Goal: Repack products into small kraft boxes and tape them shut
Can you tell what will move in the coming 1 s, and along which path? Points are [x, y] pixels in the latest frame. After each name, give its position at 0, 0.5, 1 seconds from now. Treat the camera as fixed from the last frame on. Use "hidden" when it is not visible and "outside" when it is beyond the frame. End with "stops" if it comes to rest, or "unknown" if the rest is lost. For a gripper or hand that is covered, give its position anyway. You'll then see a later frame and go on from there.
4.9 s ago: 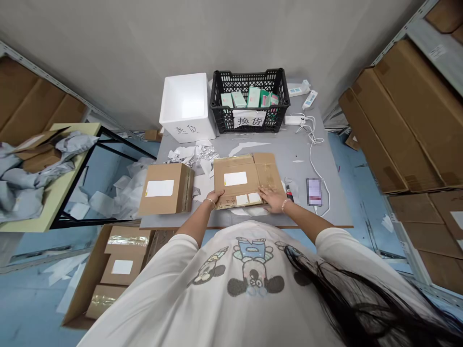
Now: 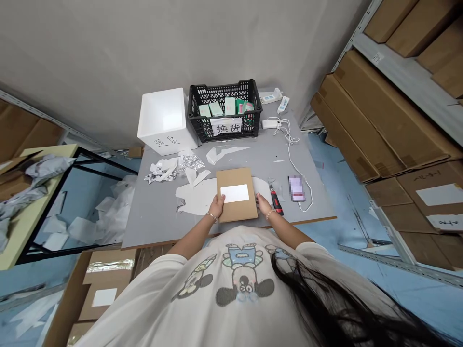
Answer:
small taped kraft box with one white label: [237, 194] [236, 190] [217, 193]

